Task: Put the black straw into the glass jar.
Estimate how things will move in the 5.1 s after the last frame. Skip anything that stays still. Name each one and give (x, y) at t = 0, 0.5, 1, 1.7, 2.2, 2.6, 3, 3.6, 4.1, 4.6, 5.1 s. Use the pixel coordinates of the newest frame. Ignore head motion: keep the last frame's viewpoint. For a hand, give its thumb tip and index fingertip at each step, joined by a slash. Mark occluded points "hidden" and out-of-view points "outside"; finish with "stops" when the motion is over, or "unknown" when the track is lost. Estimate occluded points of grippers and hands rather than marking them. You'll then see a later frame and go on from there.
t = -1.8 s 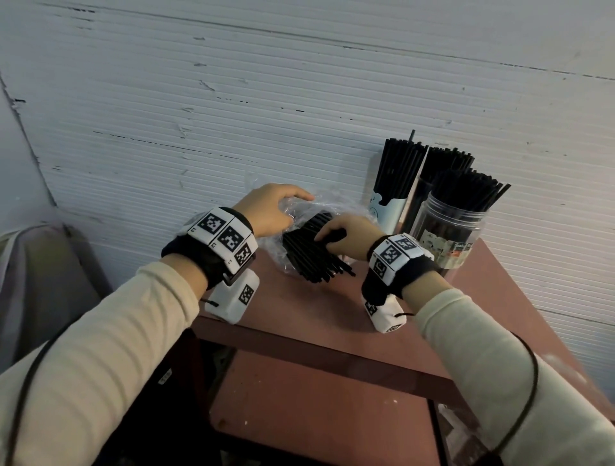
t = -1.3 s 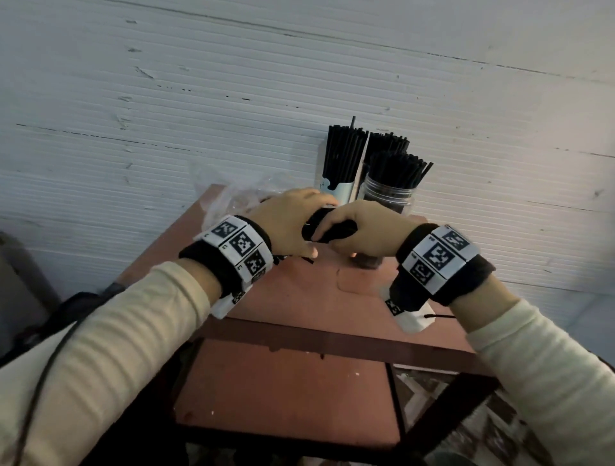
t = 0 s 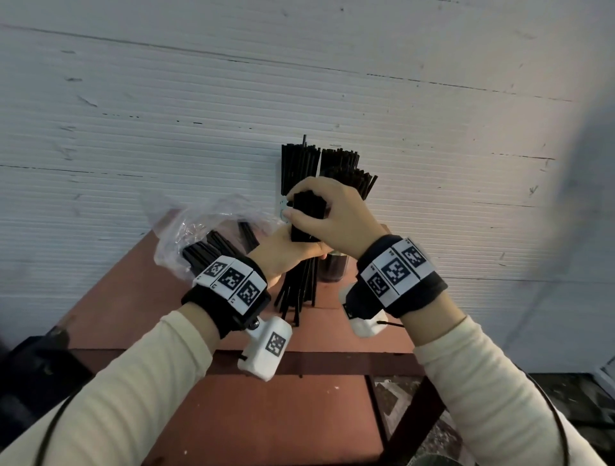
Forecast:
clear jar with label: (333, 266) (333, 266) (333, 266) (336, 240) (337, 237) (336, 234) (335, 235) (336, 236) (336, 239) (335, 224) (335, 224)
bundle of black straws: (303, 252) (301, 249) (302, 233) (394, 141) (377, 135) (348, 161) (341, 178) (334, 188) (334, 188) hidden hidden
bundle of black straws: hidden hidden hidden hidden hidden hidden hidden hidden hidden (241, 262) (216, 258)
left hand: (331, 247)/(332, 232) (332, 257)/(326, 258) (332, 254)/(321, 271) (356, 225)/(311, 173) (347, 224)/(336, 190) (349, 222)/(336, 186) (348, 223)/(336, 184) (350, 222)/(337, 189) (350, 221)/(332, 194) (246, 202)/(263, 191) (184, 244)/(217, 216)
right hand: (287, 210)/(288, 195) (288, 209)/(285, 200) (284, 210)/(331, 149) (361, 131)/(367, 134) (354, 123)/(360, 127) (317, 163)/(329, 164) (329, 149)/(334, 121) (335, 154)/(338, 126) (325, 174)/(320, 153) (275, 191)/(271, 193) (212, 266)/(222, 247)

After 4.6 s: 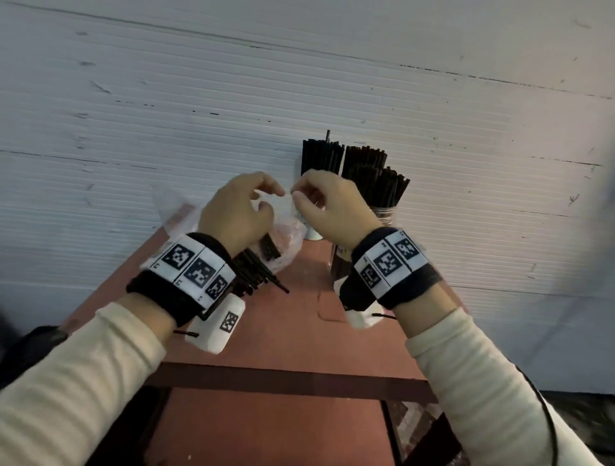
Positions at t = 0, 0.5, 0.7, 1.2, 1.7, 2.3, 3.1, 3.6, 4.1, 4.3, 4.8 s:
clear jar with label: (375, 223) (375, 223) (375, 223) (375, 223) (375, 223) (375, 223) (375, 223) (375, 223) (375, 223) (365, 248) (361, 247)
clear plastic bag: (274, 235) (209, 240) (206, 237) (213, 235) (223, 236) stops
bundle of black straws: (258, 269) (231, 263) (226, 268) (232, 253) (248, 248) (336, 257) (332, 248) (319, 244) (395, 207) (447, 137) (419, 121)
left hand: (265, 204)/(284, 191) (196, 245)/(234, 218) (201, 242)/(230, 217) (196, 235)/(220, 205) (205, 240)/(219, 205) (318, 253)/(317, 250) (364, 251)/(359, 252) (355, 247)/(338, 274) (402, 277)/(389, 245) (397, 224)/(340, 159) (390, 229)/(368, 192)
right hand: (298, 193)/(294, 195) (225, 271)/(236, 249) (210, 277)/(223, 254) (231, 267)/(218, 256) (260, 261)/(246, 260) (343, 274)/(312, 255) (325, 201)/(326, 150) (322, 209)/(349, 147) (358, 205)/(369, 213) (415, 124)/(424, 132) (399, 112)/(405, 121)

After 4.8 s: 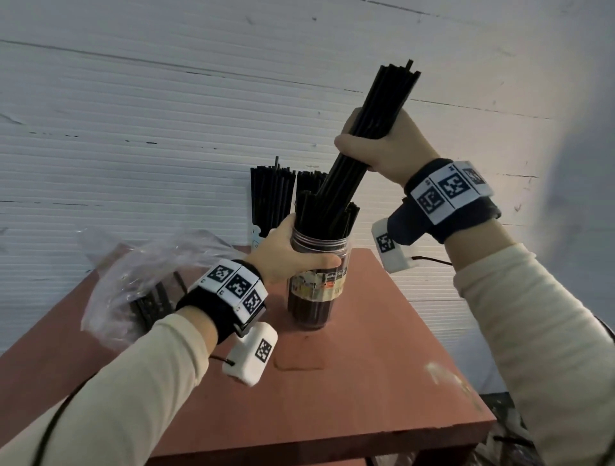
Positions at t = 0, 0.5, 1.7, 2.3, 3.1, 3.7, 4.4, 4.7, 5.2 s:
clear jar with label: (317, 281) (317, 281) (313, 283) (313, 288) (301, 270) stops
clear plastic bag: (149, 283) (149, 283) (149, 283) (149, 283) (149, 283) (152, 291) (161, 285) (166, 284) (155, 296)
bundle of black straws: (360, 149) (341, 154) (314, 217) (309, 224) hidden hidden hidden hidden hidden
bundle of black straws: (152, 307) (152, 307) (152, 307) (152, 307) (152, 307) (152, 307) (148, 319) (153, 314) (172, 294)
left hand: (343, 262)/(319, 221) (336, 261)/(319, 221) (329, 267)/(305, 220) (330, 268)/(302, 229) (158, 249)/(169, 239) (126, 298)/(160, 259) (128, 290)/(159, 247) (130, 293)/(161, 249) (121, 293)/(164, 253)
right hand: (340, 140)/(348, 149) (317, 151)/(329, 161) (310, 183)/(314, 139) (301, 216)/(293, 192) (207, 272)/(194, 276) (195, 297)/(198, 270) (145, 306)/(173, 303) (139, 334)/(158, 305) (187, 304)/(176, 309)

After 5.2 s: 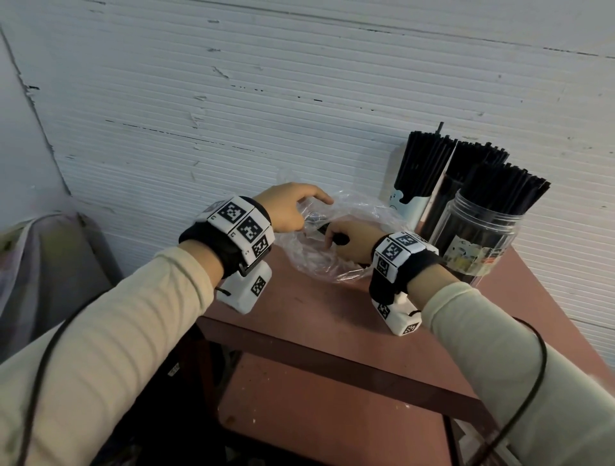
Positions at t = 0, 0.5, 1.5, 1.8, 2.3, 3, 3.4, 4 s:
clear jar with label: (472, 243) (472, 243) (472, 243) (472, 243) (472, 243) (466, 254) (465, 257) (474, 260)
clear plastic bag: (332, 231) (350, 246) (363, 225) stops
bundle of black straws: (333, 234) (364, 241) (451, 268) (452, 257) (573, 203) outside (597, 120) (599, 130)
left hand: (297, 224)/(332, 198) (311, 230)/(347, 204) (476, 274)/(459, 295) (489, 271)/(475, 289) (580, 275)/(528, 248) (548, 212)/(491, 169) (522, 216)/(513, 195) (544, 214)/(511, 202)
right hand: (336, 247)/(326, 249) (382, 262)/(361, 257) (448, 217)/(436, 203) (451, 238)/(484, 168) (526, 183)/(533, 204) (590, 90)/(591, 113) (560, 105)/(563, 125) (567, 110)/(566, 138)

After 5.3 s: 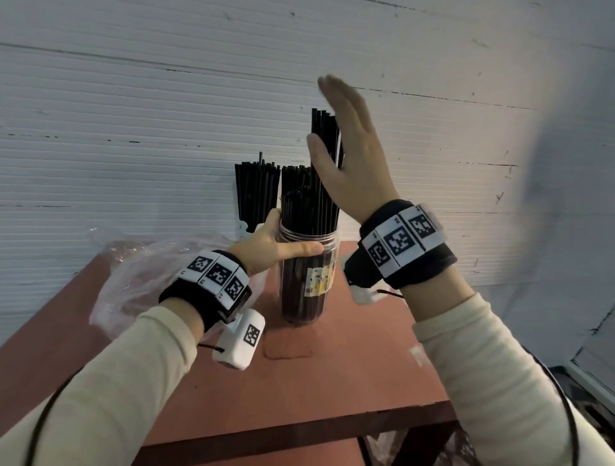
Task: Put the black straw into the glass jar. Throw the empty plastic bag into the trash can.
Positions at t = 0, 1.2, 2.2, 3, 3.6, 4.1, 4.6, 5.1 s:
clear jar with label: (307, 276) (306, 279) (308, 277) (351, 239) (344, 226) stops
clear plastic bag: (149, 279) (149, 279) (149, 279) (149, 279) (149, 279) (149, 279) (179, 298) (194, 244)
bundle of black straws: (323, 187) (309, 218) hidden hidden hidden hidden hidden hidden
left hand: (320, 248)/(301, 212) (317, 244)/(304, 225) (300, 241)/(301, 226) (277, 195)/(223, 176) (280, 220)/(253, 213) (226, 207)/(225, 196) (167, 260)/(184, 244) (201, 204)/(202, 206)
right hand: (313, 134)/(324, 85) (313, 203)/(312, 173) (299, 249)/(309, 219) (346, 213)/(370, 197) (340, 204)/(374, 195) (257, 257)/(256, 255) (232, 295)/(233, 284) (210, 224)/(227, 158)

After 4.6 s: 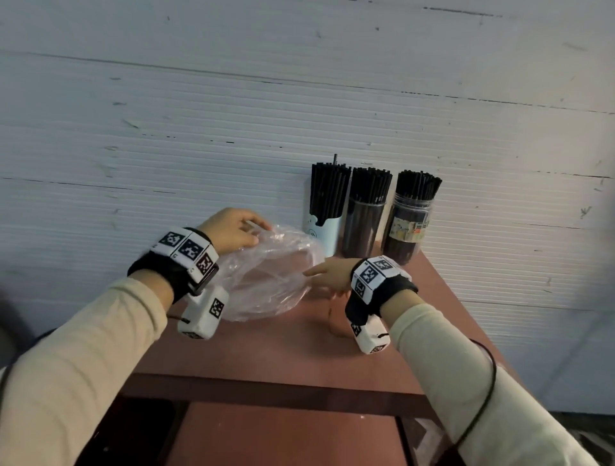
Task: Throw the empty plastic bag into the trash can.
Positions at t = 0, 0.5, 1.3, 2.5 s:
clear plastic bag: (269, 272) (305, 223) (331, 227) (334, 244)
left hand: (257, 241)/(272, 229) (296, 196)/(297, 198) (281, 224)/(275, 193) (330, 246)/(315, 171)
right hand: (304, 278)/(302, 270) (304, 212)/(323, 160) (369, 225)/(368, 180) (337, 237)/(354, 187)

